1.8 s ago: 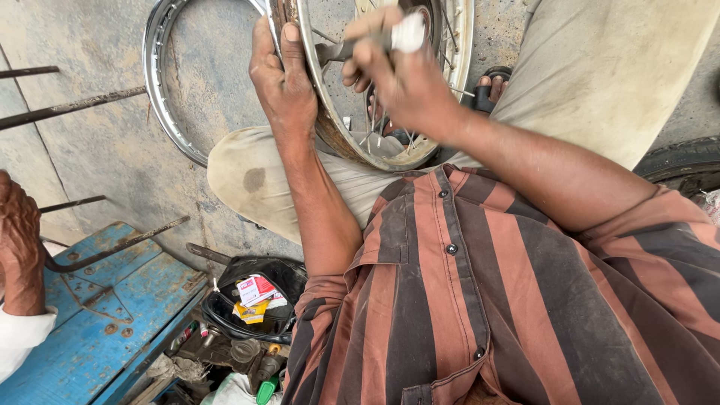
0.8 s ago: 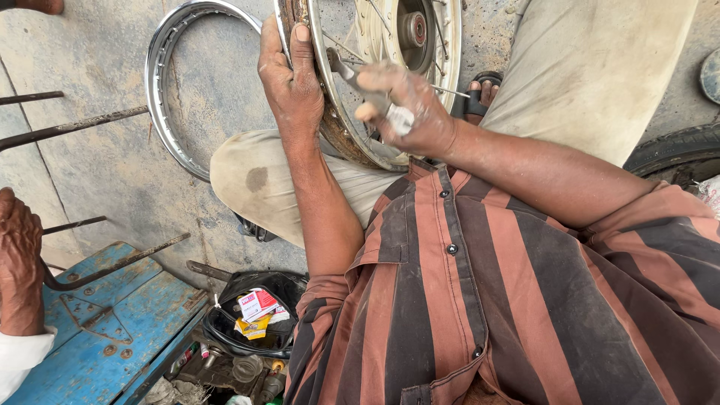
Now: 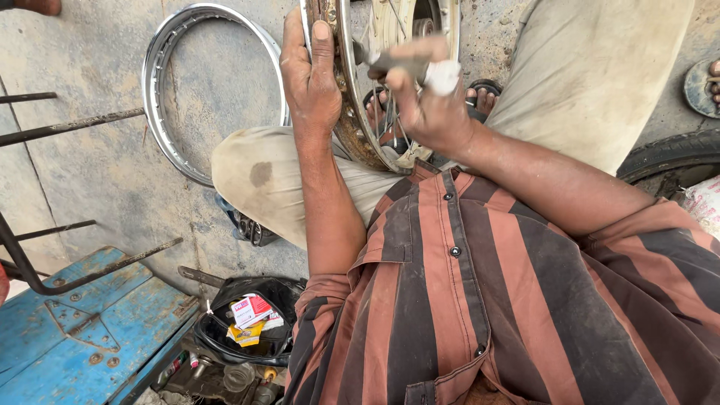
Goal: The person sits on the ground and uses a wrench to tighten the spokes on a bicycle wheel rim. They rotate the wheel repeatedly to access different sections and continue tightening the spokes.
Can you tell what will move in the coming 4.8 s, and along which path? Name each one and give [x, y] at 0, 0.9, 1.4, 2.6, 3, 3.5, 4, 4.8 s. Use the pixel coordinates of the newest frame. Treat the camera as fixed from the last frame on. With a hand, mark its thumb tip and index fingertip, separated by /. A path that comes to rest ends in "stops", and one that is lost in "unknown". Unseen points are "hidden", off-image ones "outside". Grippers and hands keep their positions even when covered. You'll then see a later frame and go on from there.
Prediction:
rusty spoked wheel: [380, 51] [403, 25] [404, 37] [407, 42] [405, 34] [411, 30] [415, 29] [408, 23]
flat metal spoke wrench: [403, 65] [421, 87] [427, 70] [429, 87] [414, 76] [409, 69] [416, 75] [419, 73]
left hand: [319, 30]/[329, 11] [376, 25]/outside [380, 26]/outside [384, 24]/outside [377, 25]/outside [375, 30]/outside [376, 34]/outside [412, 56]/[388, 11]
right hand: [393, 81]/[397, 60] [404, 54]/[405, 63] [406, 48]/[404, 65] [410, 47]/[407, 63] [402, 45]/[401, 60] [392, 45]/[391, 62] [391, 53]/[395, 64] [398, 44]/[395, 59]

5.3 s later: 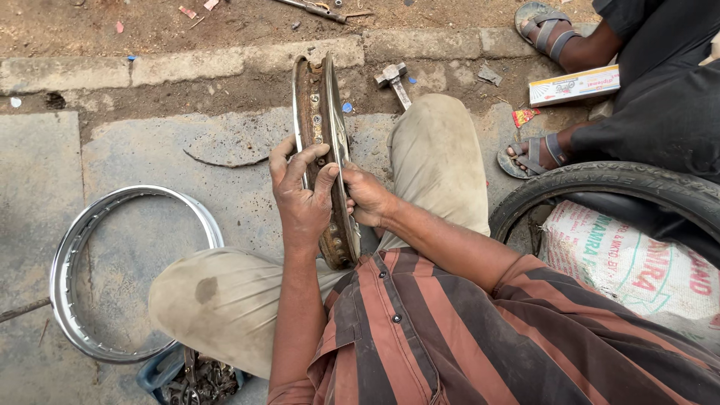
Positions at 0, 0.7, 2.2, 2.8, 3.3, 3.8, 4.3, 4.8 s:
rusty spoked wheel: [326, 158] [335, 164] [333, 191] [331, 189] [332, 189] [331, 185] stops
left hand: [341, 171]/[325, 152] [328, 169]/[326, 151] [324, 168]/[327, 152] [335, 173]/[333, 154] [337, 161]/[333, 154] [342, 164]/[336, 152] [337, 169]/[337, 153] [343, 173]/[333, 158]
right hand: [330, 169]/[325, 175] [347, 150]/[346, 149] [282, 102]/[298, 89] [282, 102]/[300, 87] stops

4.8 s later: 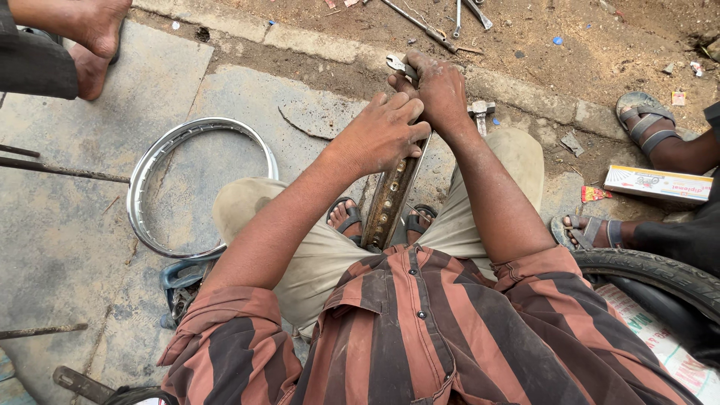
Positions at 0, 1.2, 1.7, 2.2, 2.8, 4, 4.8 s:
rusty spoked wheel: [403, 163] [403, 138] [411, 134] [411, 132] [385, 135] [399, 133] [397, 130]
flat metal spoke wrench: [403, 68] [489, 88] [424, 147] [415, 155] [429, 114] [413, 111] [406, 137]
left hand: [415, 155]/[411, 138] [380, 117]/[363, 85] [408, 113]/[399, 79] [405, 117]/[398, 85] [353, 90]/[355, 75] [367, 92]/[372, 82] [368, 98]/[364, 79]
right hand: [388, 80]/[409, 73] [472, 76]/[459, 86] [416, 129]/[412, 131] [404, 140]/[399, 145] [416, 107]/[413, 115] [426, 105]/[413, 112] [397, 132]/[403, 130]

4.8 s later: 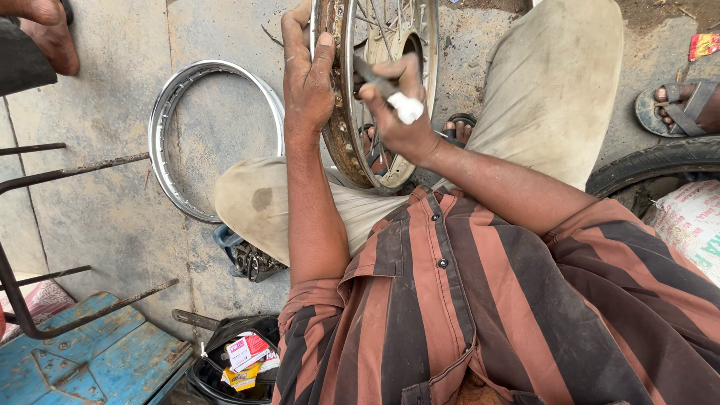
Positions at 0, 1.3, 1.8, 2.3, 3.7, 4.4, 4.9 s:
rusty spoked wheel: [377, 70] [372, 81] [375, 84] [404, 94] [409, 97] [413, 85] [413, 80]
flat metal spoke wrench: [385, 87] [405, 67] [399, 9] hidden outside outside outside
left hand: [326, 38]/[314, 7] [334, 45]/[319, 16] [333, 42]/[334, 18] [405, 68]/[408, 57] [415, 65]/[415, 68] [419, 61]/[416, 58] [415, 59]/[415, 56]
right hand: [370, 87]/[381, 73] [390, 70]/[387, 66] outside unknown

